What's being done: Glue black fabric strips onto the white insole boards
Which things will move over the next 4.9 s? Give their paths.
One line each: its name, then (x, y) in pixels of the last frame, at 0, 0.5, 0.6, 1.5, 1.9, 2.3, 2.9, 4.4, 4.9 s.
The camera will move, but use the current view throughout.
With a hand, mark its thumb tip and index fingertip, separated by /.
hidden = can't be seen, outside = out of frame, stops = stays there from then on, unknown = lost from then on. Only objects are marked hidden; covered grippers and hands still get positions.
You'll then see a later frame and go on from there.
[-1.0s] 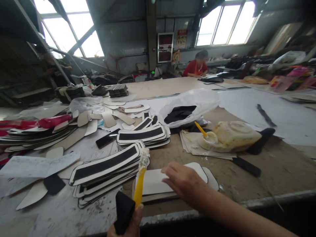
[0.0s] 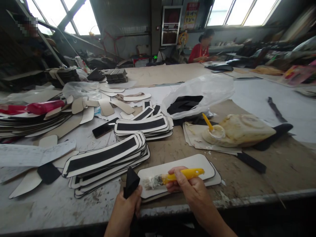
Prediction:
yellow-handled glue brush: (174, 177) (217, 168) (221, 170) (174, 194) (153, 204) (181, 200) outside (222, 227) (168, 221)
bundle of black fabric strips: (131, 183) (131, 186) (129, 187) (112, 192) (135, 207) (138, 225) (110, 217) hidden hidden
single black fabric strip: hidden hidden hidden hidden hidden (159, 209) (143, 215) (166, 226) (146, 232)
right hand: (176, 169)/(169, 174) (215, 166)/(212, 165) (214, 169)/(211, 166) unknown

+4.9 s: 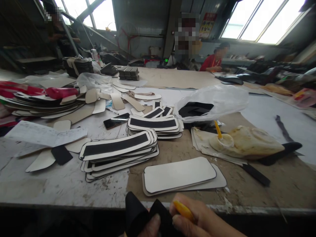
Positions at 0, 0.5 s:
yellow-handled glue brush: (185, 211) (171, 170)
single black fabric strip: (163, 217) (170, 183)
right hand: (174, 218)/(178, 226) (168, 176)/(171, 181)

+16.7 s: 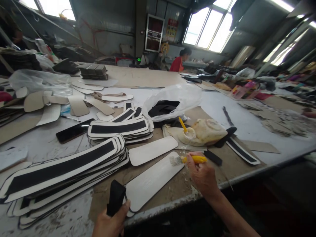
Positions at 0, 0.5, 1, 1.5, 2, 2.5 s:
yellow-handled glue brush: (188, 159) (170, 179) (158, 150) (158, 149) (153, 178) (203, 170)
bundle of black fabric strips: (116, 197) (109, 193) (102, 188) (122, 159) (115, 191) (100, 203)
right hand: (189, 156)/(188, 157) (175, 175)/(172, 179) (159, 143)/(157, 147) (159, 142)/(158, 146) (157, 167)/(154, 172) (198, 162)/(193, 164)

